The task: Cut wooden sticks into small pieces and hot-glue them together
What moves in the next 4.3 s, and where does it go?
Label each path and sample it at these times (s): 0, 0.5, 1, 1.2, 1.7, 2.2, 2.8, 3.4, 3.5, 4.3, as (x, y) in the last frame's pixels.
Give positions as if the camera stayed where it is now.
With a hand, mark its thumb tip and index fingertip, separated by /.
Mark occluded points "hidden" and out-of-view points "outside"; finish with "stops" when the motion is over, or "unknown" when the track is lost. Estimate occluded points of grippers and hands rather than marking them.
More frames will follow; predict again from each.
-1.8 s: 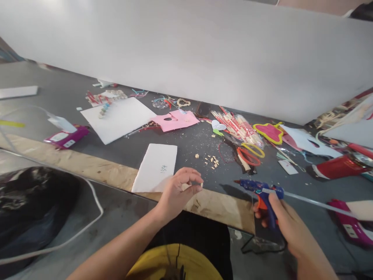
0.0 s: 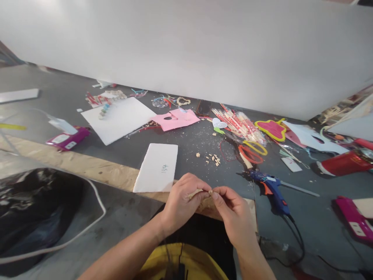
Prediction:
blue hot glue gun: (272, 187) (272, 187) (272, 187) (272, 187) (272, 187) (272, 187) (312, 191) (293, 202) (280, 203) (256, 204)
small block of glued wooden bits: (211, 192) (212, 194) (213, 195) (212, 195) (202, 179) stops
tiny cut wooden piece: hidden hidden hidden hidden hidden hidden hidden hidden (216, 161) (213, 175)
left hand: (209, 191)/(211, 193) (211, 193)/(213, 195) (211, 194)/(214, 194) (210, 193)/(213, 196) (201, 178)/(204, 180) (204, 177)/(207, 180) (204, 165)/(208, 165) (207, 160)/(209, 165) (212, 161)/(214, 165) (213, 178)/(214, 172)
right hand: (212, 192)/(209, 195) (212, 196)/(210, 199) (215, 196)/(211, 199) (214, 196)/(211, 200) (236, 198)/(236, 199) (283, 205)/(291, 201) (299, 203)/(299, 199) (281, 210)/(274, 200) (271, 212)/(263, 201) (251, 217)/(240, 210)

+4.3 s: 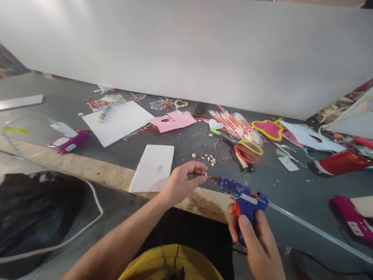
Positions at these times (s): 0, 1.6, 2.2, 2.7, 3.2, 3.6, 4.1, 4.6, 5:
blue hot glue gun: (246, 201) (244, 203) (244, 204) (265, 191) (271, 190) stops
tiny cut wooden piece: (206, 174) (205, 177) (205, 178) (198, 178) (193, 179) (190, 179) (193, 180) (195, 182) (198, 185)
left hand: (206, 176)/(207, 171) (204, 178)/(204, 176) (204, 178)/(204, 176) (195, 177)/(196, 176) (190, 177)/(194, 180) (186, 176)/(191, 178) (189, 178)/(193, 179) (191, 179)/(195, 182) (197, 183)/(199, 187)
right hand: (242, 215)/(233, 208) (240, 215)/(231, 216) (240, 217)/(231, 218) (260, 194)/(259, 200) (225, 187)/(223, 178) (202, 177)/(198, 177) (204, 179)/(200, 175) (203, 181)/(198, 179) (204, 187)/(199, 184)

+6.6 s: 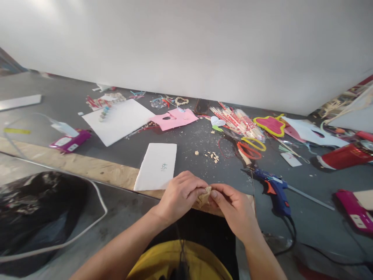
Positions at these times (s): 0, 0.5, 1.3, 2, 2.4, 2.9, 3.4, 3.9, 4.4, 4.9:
small block of glued wooden bits: (209, 189) (209, 189) (207, 192) (207, 191) (208, 190) (207, 193) (210, 188) (204, 184) (193, 170) (190, 171)
left hand: (206, 187)/(208, 189) (206, 188)/(208, 190) (206, 191)/(206, 194) (207, 188)/(205, 193) (207, 185)/(207, 192) (208, 189)/(205, 195) (207, 195)/(210, 187) (202, 185)/(205, 185) (191, 172)/(192, 169) (187, 174)/(188, 171)
right hand: (212, 191)/(206, 188) (209, 192)/(203, 193) (207, 195)/(201, 196) (208, 194)/(204, 192) (209, 192)/(204, 192) (207, 195)/(202, 197) (211, 190)/(207, 191) (211, 190)/(206, 191) (234, 181)/(240, 186) (240, 186)/(235, 183)

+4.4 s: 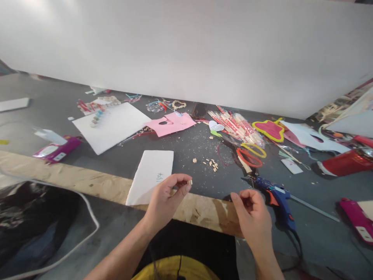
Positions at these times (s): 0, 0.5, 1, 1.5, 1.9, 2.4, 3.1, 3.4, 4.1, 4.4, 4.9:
small block of glued wooden bits: (191, 182) (187, 184) (178, 185) (170, 189) (167, 192) (166, 193) (163, 190) (171, 188) (185, 188) (198, 202) (213, 192)
left hand: (188, 184)/(190, 180) (184, 186)/(185, 183) (174, 187)/(178, 185) (165, 191)/(170, 188) (161, 195)/(167, 192) (161, 195)/(167, 194) (158, 193)/(163, 190) (167, 191)/(172, 188) (187, 190)/(186, 186) (198, 203)/(200, 200) (211, 192)/(218, 189)
right hand: (235, 193)/(241, 198) (241, 199)/(236, 195) (224, 192)/(222, 191) (227, 185)/(227, 187) (211, 185)/(209, 187) (205, 182)/(203, 184) (219, 179)/(220, 189) (254, 213)/(260, 230) unknown

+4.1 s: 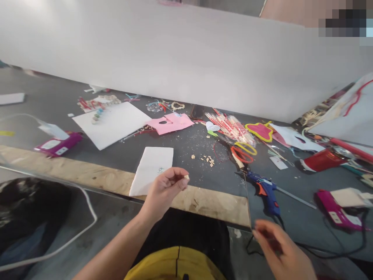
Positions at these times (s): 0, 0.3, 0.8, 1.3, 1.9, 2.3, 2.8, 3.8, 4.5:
small white foam board with green mark: (152, 170) (152, 170) (152, 170) (152, 170) (152, 170) (148, 180) stops
small block of glued wooden bits: (186, 177) (198, 189) (211, 180) (217, 148) (186, 127) (186, 123) (196, 143) (199, 149) (192, 152)
left hand: (188, 179)/(187, 176) (198, 189)/(200, 187) (209, 180)/(215, 178) (216, 148)/(220, 146) (189, 126)/(188, 129) (188, 123)/(188, 125) (198, 143)/(197, 141) (200, 147)/(200, 146) (188, 150)/(195, 151)

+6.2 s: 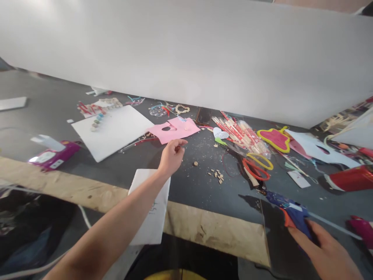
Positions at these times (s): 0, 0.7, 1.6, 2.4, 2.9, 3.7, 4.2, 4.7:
blue hot glue gun: (293, 215) (256, 195) (250, 197) (249, 198) (249, 198) (250, 199) (250, 200) (284, 200)
left hand: (182, 149)/(186, 144) (210, 173)/(210, 175) (215, 175)/(214, 172) (215, 176)/(216, 172) (215, 177)/(213, 174) (216, 177)/(214, 174) (216, 177)/(214, 174) (212, 171)/(210, 170)
right hand: (290, 221)/(293, 222) (254, 203)/(249, 199) (249, 206)/(241, 204) (247, 206)/(241, 203) (247, 205)/(242, 204) (247, 206)/(242, 205) (247, 207)/(241, 205) (283, 201)/(284, 211)

